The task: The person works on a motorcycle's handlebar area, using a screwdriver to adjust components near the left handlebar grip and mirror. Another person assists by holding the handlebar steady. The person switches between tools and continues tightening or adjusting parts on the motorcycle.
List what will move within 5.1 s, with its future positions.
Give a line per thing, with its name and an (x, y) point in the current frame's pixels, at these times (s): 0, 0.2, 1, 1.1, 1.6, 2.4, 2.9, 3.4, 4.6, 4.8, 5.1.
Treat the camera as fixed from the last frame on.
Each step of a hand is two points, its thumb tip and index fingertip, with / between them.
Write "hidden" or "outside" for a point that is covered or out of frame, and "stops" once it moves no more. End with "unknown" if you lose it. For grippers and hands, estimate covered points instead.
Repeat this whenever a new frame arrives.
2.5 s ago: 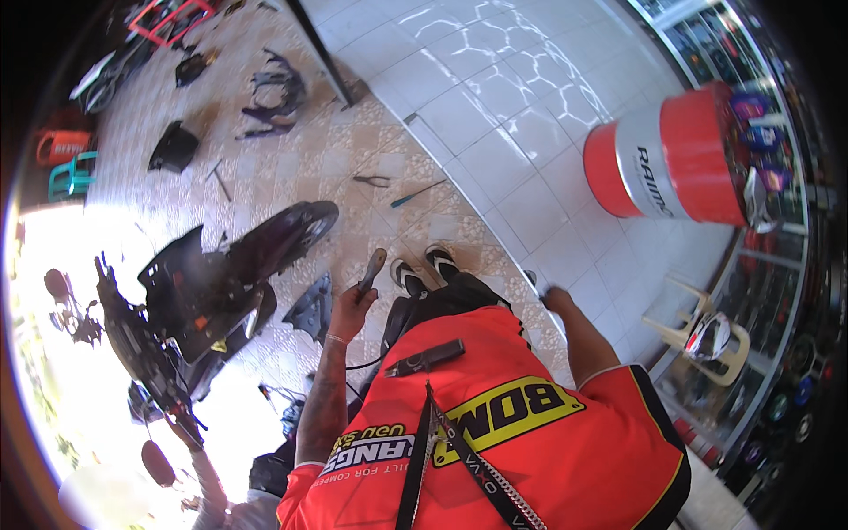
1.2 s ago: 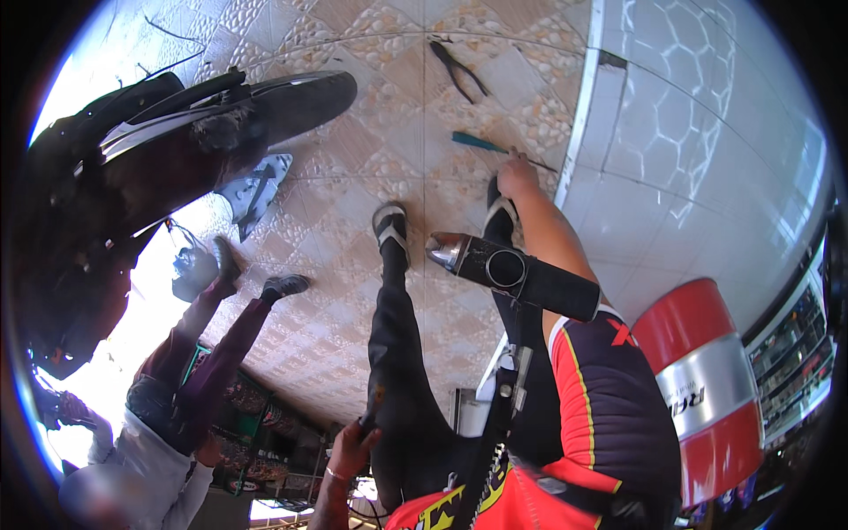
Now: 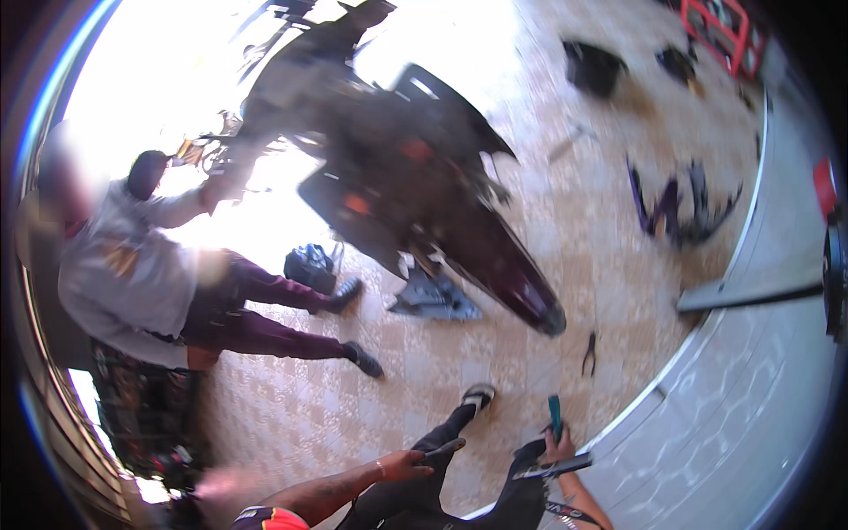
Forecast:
green-handled screwdriver: (556, 421) (566, 394) (159, 27) (141, 48) (162, 108) (163, 117) (168, 116) (170, 110) (170, 120) stops
brown-handled screwdriver: (439, 453) (416, 424) (272, 275) (262, 264) (236, 209) (234, 194) (243, 189) hidden hidden hidden hidden
left hand: (431, 471)/(420, 467) (418, 435)/(418, 429) (277, 288)/(288, 293) (267, 274)/(278, 281) (238, 217)/(246, 221) (238, 194)/(242, 194) (248, 190)/(250, 188) (246, 182)/(245, 167) (246, 179)/(251, 166) (256, 181)/(257, 169) (254, 179)/(257, 168)
right hand: (547, 432)/(563, 422) (546, 423)/(551, 419) (115, 74)/(128, 33) (108, 77)/(120, 35) (143, 130)/(146, 102) (144, 142)/(143, 114) (150, 138)/(148, 112) (150, 127)/(152, 101) (153, 133)/(156, 119) stops

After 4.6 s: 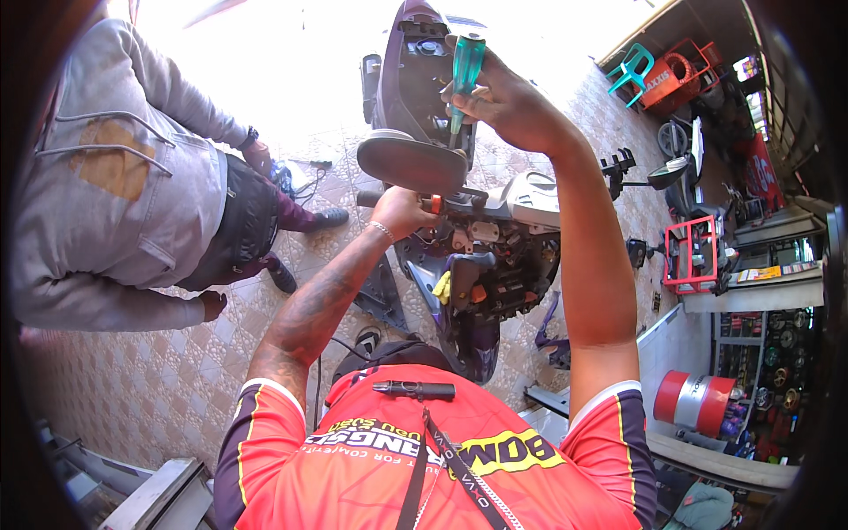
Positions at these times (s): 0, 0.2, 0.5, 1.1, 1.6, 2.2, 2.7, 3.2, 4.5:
green-handled screwdriver: (461, 90) (463, 89) (464, 90) (481, 88) (481, 89) (488, 90) (496, 91) (504, 99) (482, 91)
right hand: (452, 97)/(455, 64) (455, 97)/(456, 61) (455, 99)/(457, 57) (472, 91)/(482, 54) (473, 92)/(482, 58) (479, 92)/(497, 59) (487, 92)/(507, 60) (497, 95)/(521, 71) (459, 109)/(465, 102)

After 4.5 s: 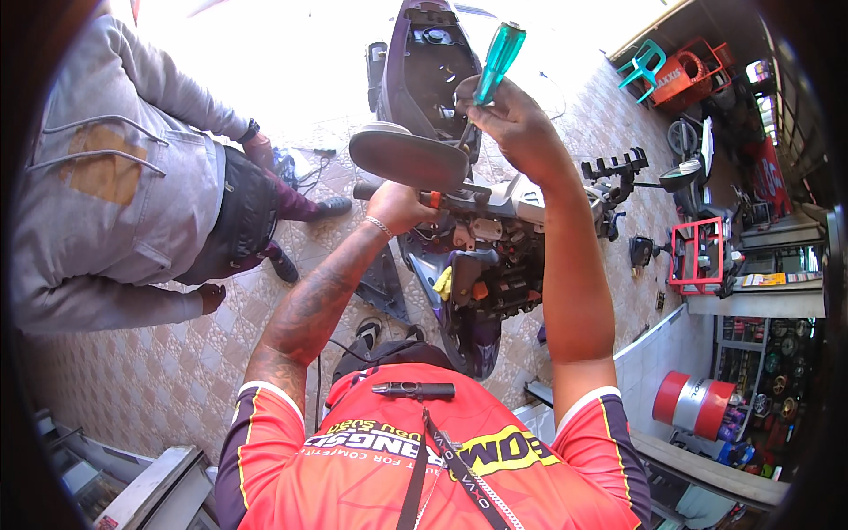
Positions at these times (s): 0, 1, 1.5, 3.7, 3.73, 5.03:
green-handled screwdriver: (488, 83) (475, 96) (476, 97) (471, 101) (470, 102) (476, 97)
right hand: (461, 102)/(468, 95) (456, 132)/(469, 123) (458, 139)/(466, 128) (436, 150)/(449, 149) (439, 150)/(452, 147) (450, 144)/(460, 136)

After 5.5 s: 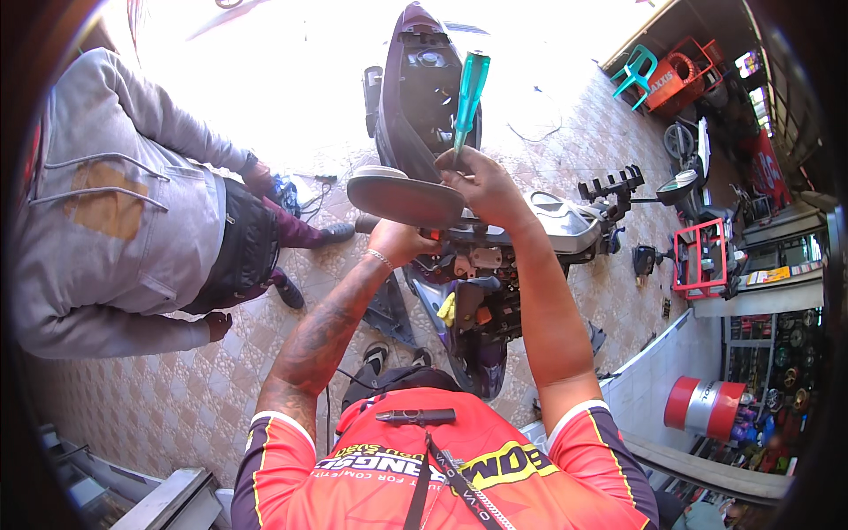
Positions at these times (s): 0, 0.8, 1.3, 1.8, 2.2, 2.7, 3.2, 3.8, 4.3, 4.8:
green-handled screwdriver: (464, 122) (461, 122) (456, 114) (468, 115) (462, 117) (462, 116) (470, 117) (467, 117) (487, 89) (614, 370)
right hand: (437, 174)/(446, 169) (444, 172)/(443, 163) (471, 89)/(459, 74) (456, 89)/(476, 45) (443, 73)/(462, 43) (453, 68)/(460, 44) (463, 69)/(473, 43) (461, 75)/(473, 54) (505, 45)/(500, 34) (656, 444)/(720, 390)

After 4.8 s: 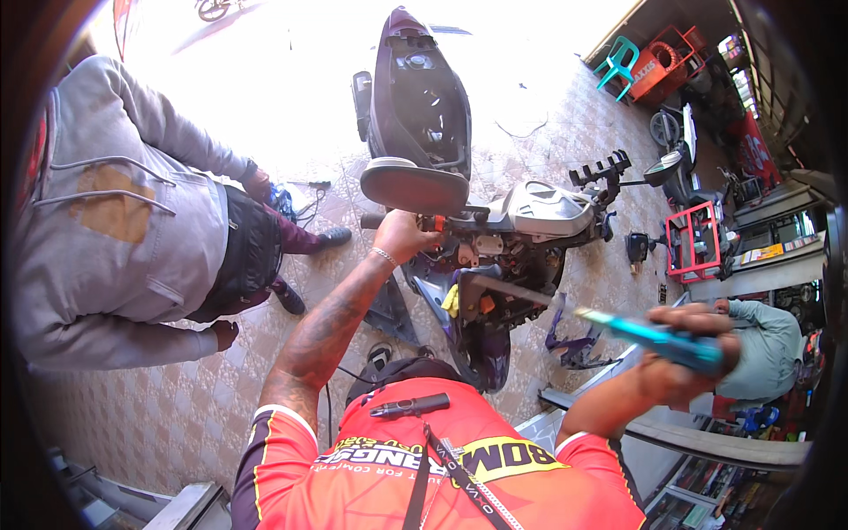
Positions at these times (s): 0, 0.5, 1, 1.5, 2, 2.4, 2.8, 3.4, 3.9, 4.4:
green-handled screwdriver: (620, 327) (414, 274) (380, 282) (394, 299) (393, 309) (392, 314) (378, 321) (374, 328) (356, 335) (354, 340)
brown-handled screwdriver: hidden (407, 245) (358, 266) (369, 294) (371, 302) (371, 310) (357, 319) (354, 328) (337, 333) (334, 337)
left hand: (437, 238)/(431, 215) (412, 259)/(414, 255) (375, 290)/(374, 279) (389, 316)/(382, 305) (393, 323)/(380, 318) (392, 331)/(381, 321) (380, 338)/(369, 332) (376, 341)/(366, 339) (360, 346)/(347, 349) (356, 356)/(345, 356)
right hand: (668, 392)/(720, 336) (399, 281)/(414, 255) (375, 271)/(385, 248) (437, 245)/(440, 218) (434, 243)/(442, 222) (436, 242)/(440, 222) (438, 246)/(443, 223) (297, 224)/(301, 204) (360, 222)/(367, 199) (395, 214)/(397, 205)

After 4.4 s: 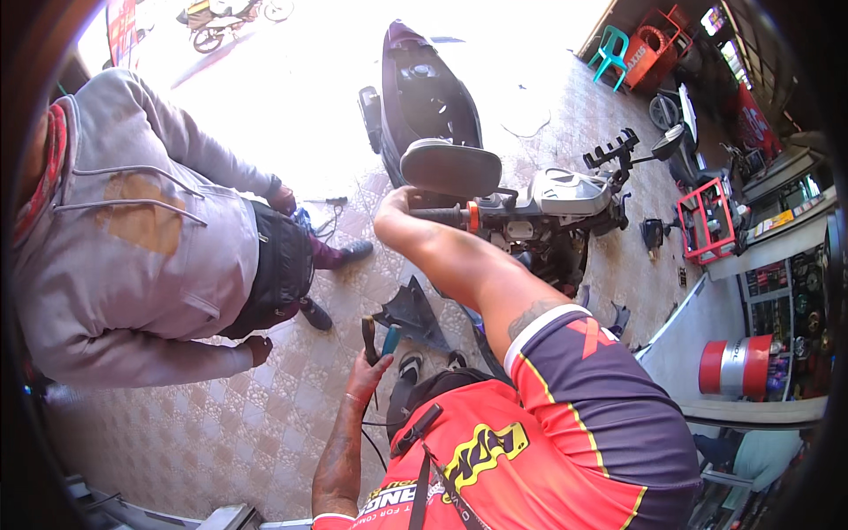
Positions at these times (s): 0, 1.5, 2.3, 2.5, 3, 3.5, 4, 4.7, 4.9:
green-handled screwdriver: (390, 344) (398, 334) (405, 341) (413, 338) (462, 336) (482, 301) (443, 284) (411, 295) (410, 295)
brown-handled screwdriver: (370, 343) (378, 330) (386, 339) (394, 337) (454, 322) (574, 205) (513, 202) (457, 240) (453, 244)
left hand: (393, 359)/(381, 361) (398, 346)/(387, 348) (410, 352)/(398, 354) (419, 350)/(406, 352) (477, 344)/(464, 325) (489, 318)/(479, 301) (450, 300)/(444, 289) (418, 311)/(413, 299) (415, 311)/(411, 301)
right hand: (419, 218)/(420, 210) (462, 221)/(461, 214) (454, 228)/(449, 203) (444, 291)/(444, 261) (459, 315)/(456, 294) (581, 195)/(594, 152) (519, 199)/(528, 162) (471, 245)/(476, 207) (467, 248)/(470, 212)

